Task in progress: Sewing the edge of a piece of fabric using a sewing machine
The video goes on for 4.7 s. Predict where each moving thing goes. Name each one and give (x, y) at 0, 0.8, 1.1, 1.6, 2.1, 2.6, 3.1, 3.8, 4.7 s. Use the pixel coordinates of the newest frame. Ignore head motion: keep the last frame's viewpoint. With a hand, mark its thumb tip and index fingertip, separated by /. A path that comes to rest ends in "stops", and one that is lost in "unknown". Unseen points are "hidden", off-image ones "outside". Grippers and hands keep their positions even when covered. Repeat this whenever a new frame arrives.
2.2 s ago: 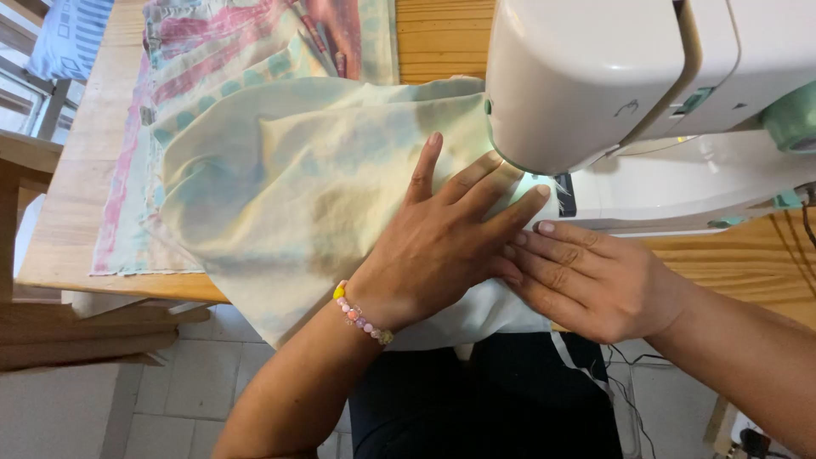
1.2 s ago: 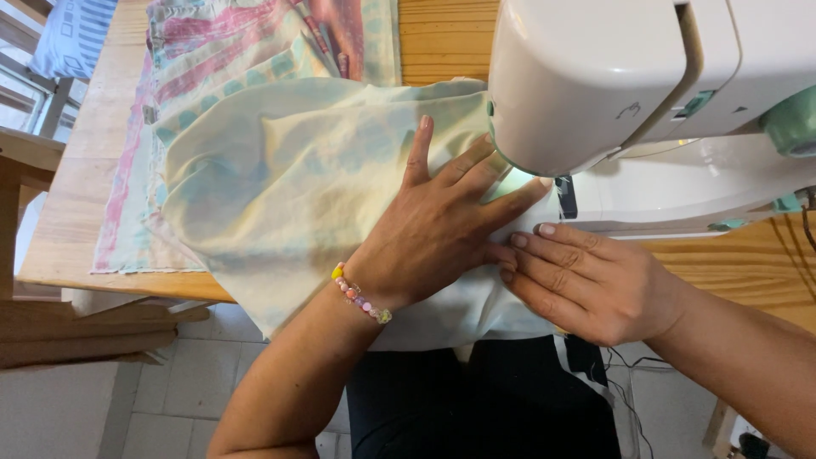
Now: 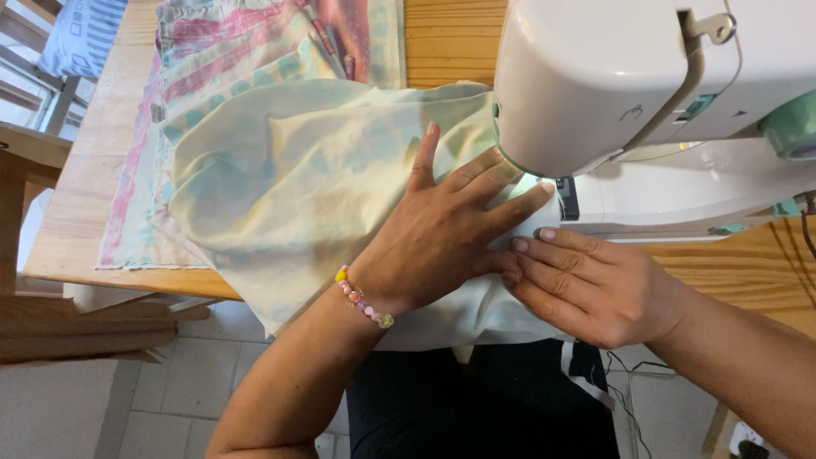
pale tie-dye fabric piece: (357, 198) (363, 220) (370, 245) (355, 228) (565, 228) (415, 221) (366, 206) (354, 203) (336, 186)
left hand: (509, 253)/(542, 194) (489, 359)/(502, 260) outside/(506, 423) (355, 330)/(370, 316) (361, 115)/(370, 144) (226, 135)/(234, 133) (212, 118)/(152, 58) (522, 251)/(537, 203) (514, 235)/(542, 202)
right hand: (517, 287)/(513, 283) (531, 410)/(507, 392) (536, 446)/(516, 428) (559, 437)/(521, 418) (753, 334)/(763, 322) (581, 297)/(575, 300) (550, 345)/(549, 342) (527, 293)/(503, 278) (528, 289)/(503, 273)

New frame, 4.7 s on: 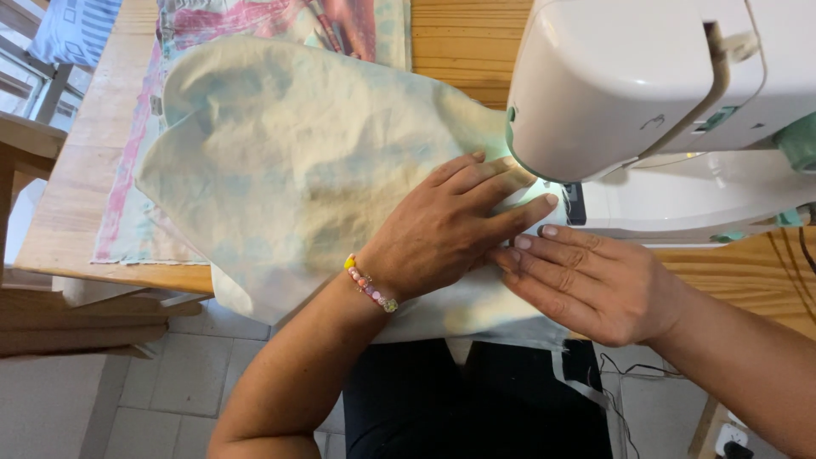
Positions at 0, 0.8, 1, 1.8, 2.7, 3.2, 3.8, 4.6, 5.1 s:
pale tie-dye fabric piece: (344, 185) (353, 185) (355, 187) (360, 190) stops
left hand: (518, 238)/(548, 205) (510, 227)/(532, 188) (526, 259)/(542, 205) (518, 234)/(537, 198) (518, 237)/(538, 196) (516, 235)/(535, 194) (536, 256)/(534, 188) (534, 256)/(541, 187) (533, 247)/(534, 183)
right hand: (532, 291)/(508, 275) (511, 267)/(511, 264) (510, 278)/(512, 267) (528, 278)/(507, 263) (534, 280)/(507, 264) (532, 275)/(511, 261) (532, 274)/(513, 262) (534, 274)/(514, 257) (540, 280)/(517, 261)

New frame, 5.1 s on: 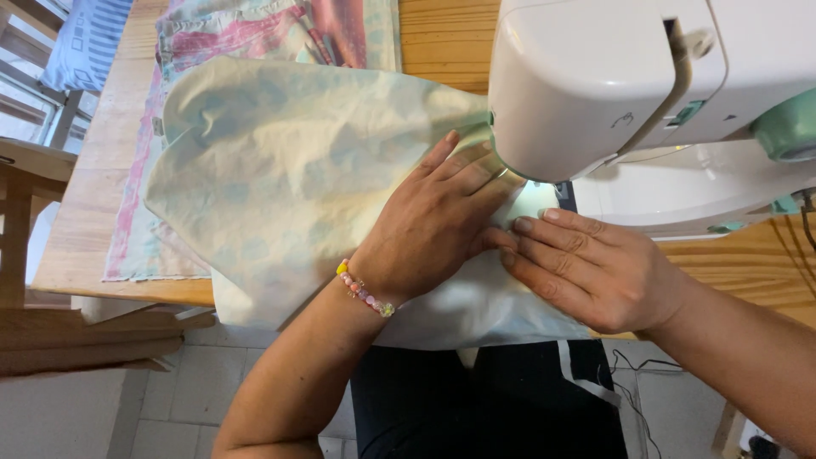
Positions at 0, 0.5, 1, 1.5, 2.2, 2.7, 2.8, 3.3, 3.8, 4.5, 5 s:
left hand: (522, 243)/(520, 180) (521, 241)/(511, 183) (517, 247)/(524, 189) (526, 250)/(524, 181) (520, 236)/(511, 184) (510, 222)/(507, 184) (512, 242)/(506, 184) (522, 264)/(527, 192) (520, 254)/(524, 188) (519, 236)/(518, 185) (531, 271)/(533, 193)

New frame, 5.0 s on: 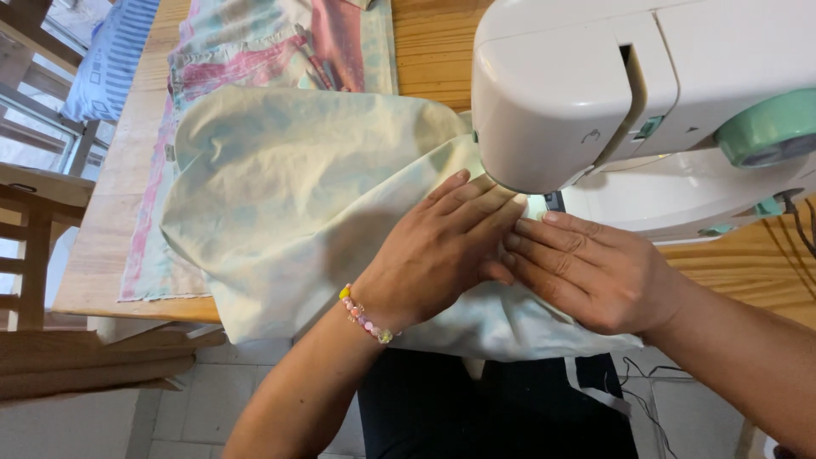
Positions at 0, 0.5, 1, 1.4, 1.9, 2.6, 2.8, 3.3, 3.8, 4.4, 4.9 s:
left hand: (523, 279)/(522, 205) (519, 285)/(519, 201) (519, 273)/(512, 202) (516, 264)/(512, 194) (517, 257)/(502, 199) (515, 284)/(517, 203) (515, 278)/(519, 200) (518, 269)/(509, 203) (519, 256)/(506, 203) (519, 243)/(490, 197) (516, 270)/(514, 206)

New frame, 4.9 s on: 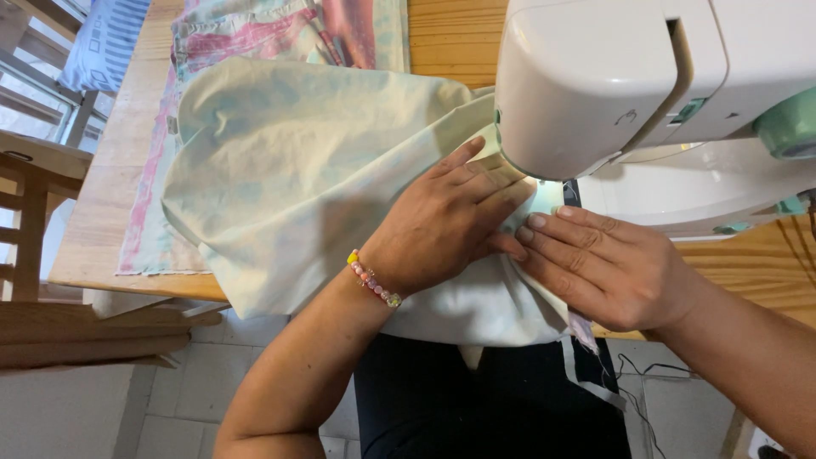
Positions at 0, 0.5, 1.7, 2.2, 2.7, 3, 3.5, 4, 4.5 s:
left hand: (529, 257)/(528, 192) (530, 250)/(524, 187) (543, 271)/(538, 197) (539, 270)/(535, 192) (537, 259)/(531, 188) (538, 256)/(530, 187) (538, 254)/(525, 183) (538, 246)/(517, 182) (538, 258)/(533, 190)
right hand: (523, 260)/(519, 253) (535, 264)/(524, 256) (521, 271)/(525, 248) (539, 266)/(534, 253) (540, 270)/(532, 253) (523, 260)/(532, 253) (531, 258)/(534, 253) (534, 258)/(534, 251) (539, 262)/(539, 249)

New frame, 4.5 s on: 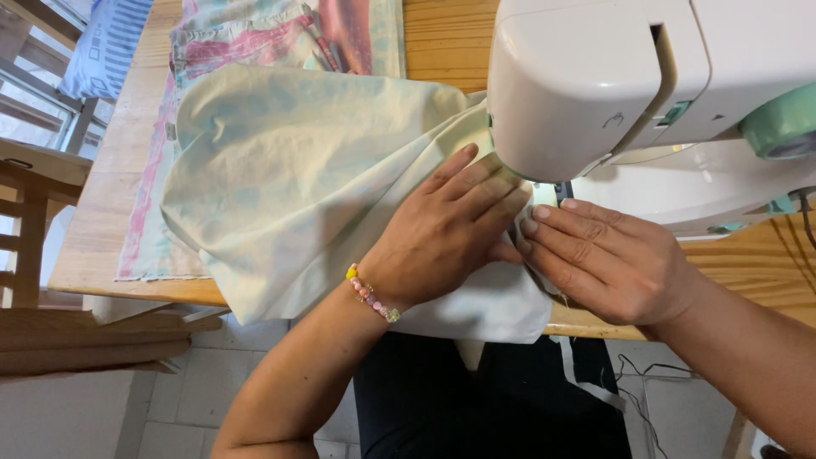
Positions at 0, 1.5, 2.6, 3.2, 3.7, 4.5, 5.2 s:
left hand: (532, 258)/(526, 192) (521, 249)/(519, 186) (525, 278)/(525, 199) (525, 267)/(522, 192) (523, 257)/(518, 189) (518, 281)/(525, 209) (516, 279)/(519, 196)

